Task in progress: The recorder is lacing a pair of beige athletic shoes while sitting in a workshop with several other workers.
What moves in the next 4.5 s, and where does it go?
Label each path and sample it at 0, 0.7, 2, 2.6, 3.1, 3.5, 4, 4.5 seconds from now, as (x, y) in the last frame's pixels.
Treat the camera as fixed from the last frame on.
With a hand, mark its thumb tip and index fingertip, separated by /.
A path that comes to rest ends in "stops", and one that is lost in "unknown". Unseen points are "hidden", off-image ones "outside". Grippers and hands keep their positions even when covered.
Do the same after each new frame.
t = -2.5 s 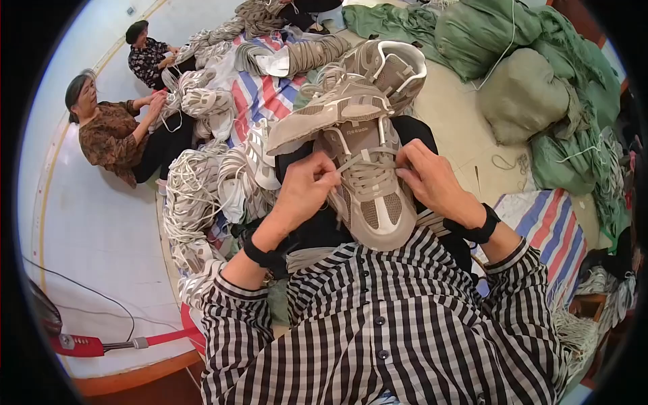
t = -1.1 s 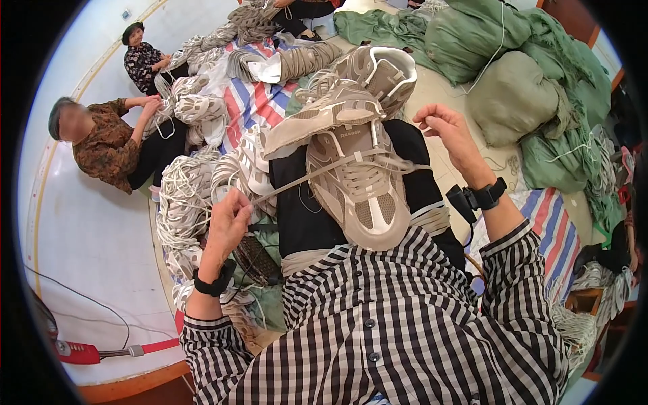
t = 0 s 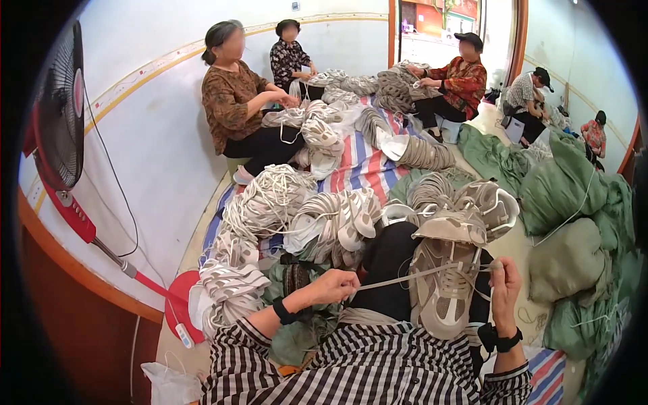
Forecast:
small red tool: hidden hidden hidden hidden hidden (310, 294) (304, 278) (338, 271)
left hand: (353, 290)/(354, 290) (321, 306)/(323, 307) (310, 291)/(310, 287) (321, 294)/(322, 293) (315, 298)/(314, 297) (309, 299)/(307, 297) (301, 282)/(300, 281) (338, 274)/(339, 275)
right hand: (498, 263)/(494, 267) (469, 304)/(472, 304) (466, 301)/(469, 302) (466, 300)/(469, 301) (464, 296)/(467, 300) (461, 298)/(464, 299) (454, 296)/(455, 300) (457, 296)/(458, 299)

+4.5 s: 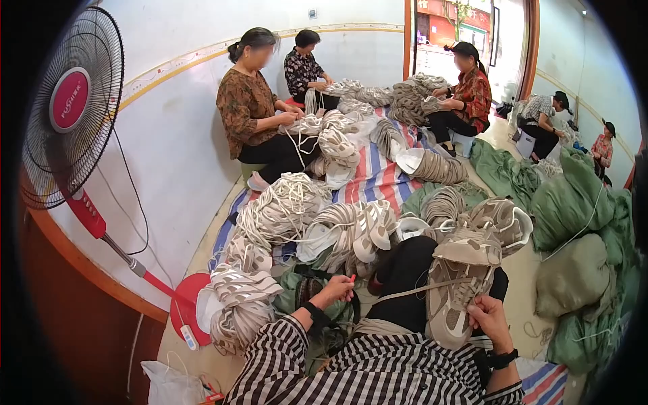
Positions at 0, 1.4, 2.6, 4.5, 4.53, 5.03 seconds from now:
beige athletic shoe upper: (456, 301) (459, 299) (444, 304) stops
left hand: (352, 283)/(353, 283) (321, 204)/(324, 206) (433, 286)/(434, 275) (377, 270)/(376, 272) (375, 270)/(375, 272) (356, 258)/(354, 260)
right hand: (470, 307)/(471, 310) (472, 306)/(473, 308) (509, 278)/(507, 278) (485, 283)/(489, 277) stops

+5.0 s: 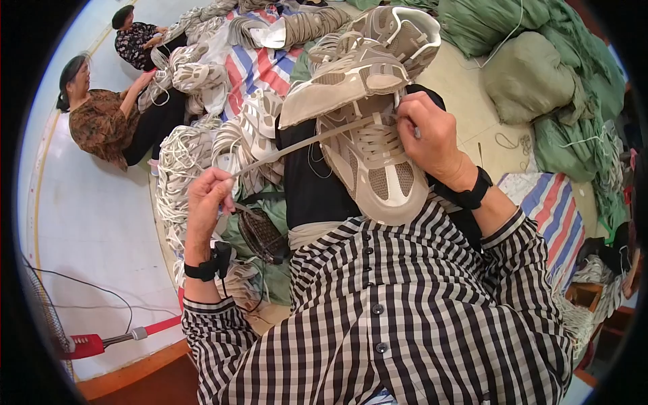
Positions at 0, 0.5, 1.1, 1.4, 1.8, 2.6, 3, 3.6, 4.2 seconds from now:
beige athletic shoe upper: (379, 158) (381, 157) (379, 159) (378, 161) (374, 160) (374, 152) (385, 171) (380, 150) (380, 150)
flat beige shoelace: (367, 125) (365, 125) (372, 126) (374, 127) (376, 127) (393, 119) (571, 131) (616, 196) (498, 377)
left hand: (230, 181)/(230, 184) (184, 175)/(187, 180) (328, 151)/(328, 131) (326, 137)/(324, 123) (301, 134)/(305, 126) (337, 172)/(348, 148) (492, 125)/(512, 97) (516, 171)/(503, 184) outside
right hand: (405, 117)/(405, 111) (416, 112)/(411, 109) (401, 137)/(401, 129) (409, 127)/(413, 118) (426, 154)/(429, 148) (554, 99)/(543, 95) unknown

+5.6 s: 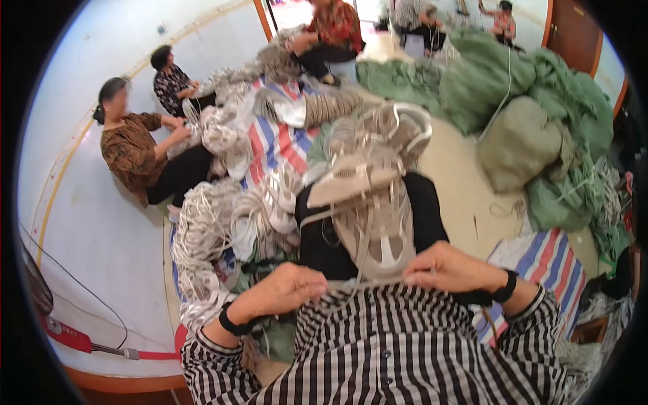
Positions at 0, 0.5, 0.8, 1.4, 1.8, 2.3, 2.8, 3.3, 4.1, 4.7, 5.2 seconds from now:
flat beige shoelace: (364, 278) (374, 232) (375, 236) (372, 220) (372, 223) (373, 226) (374, 226) (377, 230) (378, 225) (388, 205) (394, 203)
left hand: (322, 289)/(322, 292) (370, 262)/(381, 247) (377, 253)/(383, 258) (357, 193)/(356, 190) (359, 199)/(360, 196) (358, 210)/(358, 206) (362, 206)/(359, 204) (368, 205)/(365, 203) (367, 207)/(363, 205) (361, 218)/(356, 221) (368, 213)/(372, 210)
right hand: (410, 282)/(408, 279) (382, 274)/(385, 269) (386, 258)/(395, 253) (385, 190)/(384, 182) (383, 194)/(383, 187) (379, 193)/(378, 188) (388, 203)/(387, 195) (392, 206)/(388, 199) (402, 194)/(404, 192) (509, 179)/(501, 177) (574, 188)/(569, 187)

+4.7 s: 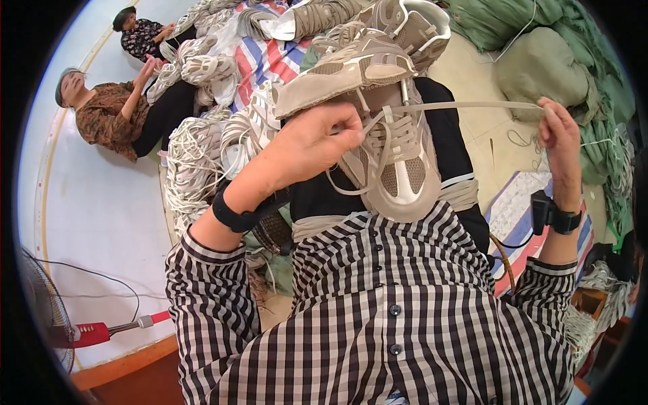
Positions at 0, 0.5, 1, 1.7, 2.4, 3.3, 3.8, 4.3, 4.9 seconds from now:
beige athletic shoe upper: (395, 152) (395, 154) (385, 151) (379, 149) (380, 152) (383, 147) (362, 125) (389, 142) (384, 153)
flat beige shoelace: (395, 117) (401, 114) (386, 117) (377, 117) (378, 120) (381, 120) (378, 107) (389, 113) (380, 128)
left hand: (359, 136)/(352, 139) (368, 128)/(373, 124) (329, 140)/(327, 123) (279, 150)/(290, 133) (208, 176)/(208, 172) (206, 210)/(207, 211) (223, 181)/(221, 170) (261, 173)/(264, 165) (327, 111)/(332, 104)
right hand: (547, 107)/(537, 102) (602, 142)/(597, 138) (588, 156)/(585, 158) (446, 122)/(445, 119) (547, 140)/(547, 140) (560, 182)/(559, 180) (554, 203)/(553, 199) (481, 130)/(477, 129) (416, 105)/(414, 102)

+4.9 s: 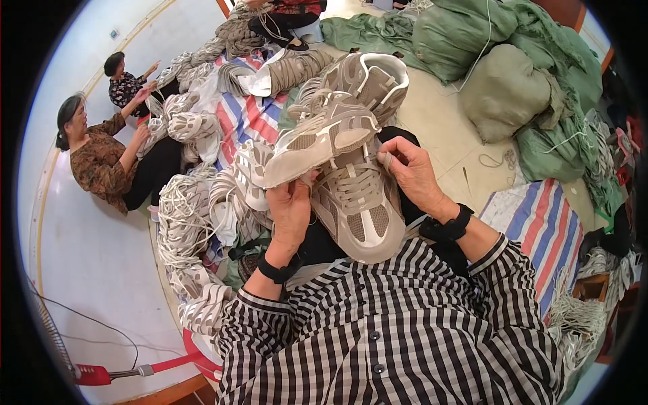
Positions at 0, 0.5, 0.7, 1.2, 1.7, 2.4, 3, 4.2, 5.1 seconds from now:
beige athletic shoe upper: (359, 205) (360, 203) (360, 205) (361, 202) (367, 209) (364, 208) (361, 211) (364, 220) (360, 206)
flat beige shoelace: (354, 182) (355, 183) (358, 185) (360, 183) (362, 190) (357, 187) (356, 192) (362, 203) (374, 195)
left hand: (307, 172)/(311, 165) (313, 178)/(319, 171) (318, 178)/(325, 173) (325, 180)/(330, 171) (332, 180)/(338, 172) (333, 181)/(335, 164) (322, 183)/(331, 176) (346, 190)/(340, 186) (417, 301)/(425, 293)
right hand: (383, 157)/(382, 155) (384, 160)/(381, 155) (381, 160)/(383, 159) (379, 157)/(384, 160) (386, 165)/(383, 160) (374, 165)/(361, 153) (375, 165)/(367, 162) (376, 174)/(372, 166) (289, 266)/(281, 259)

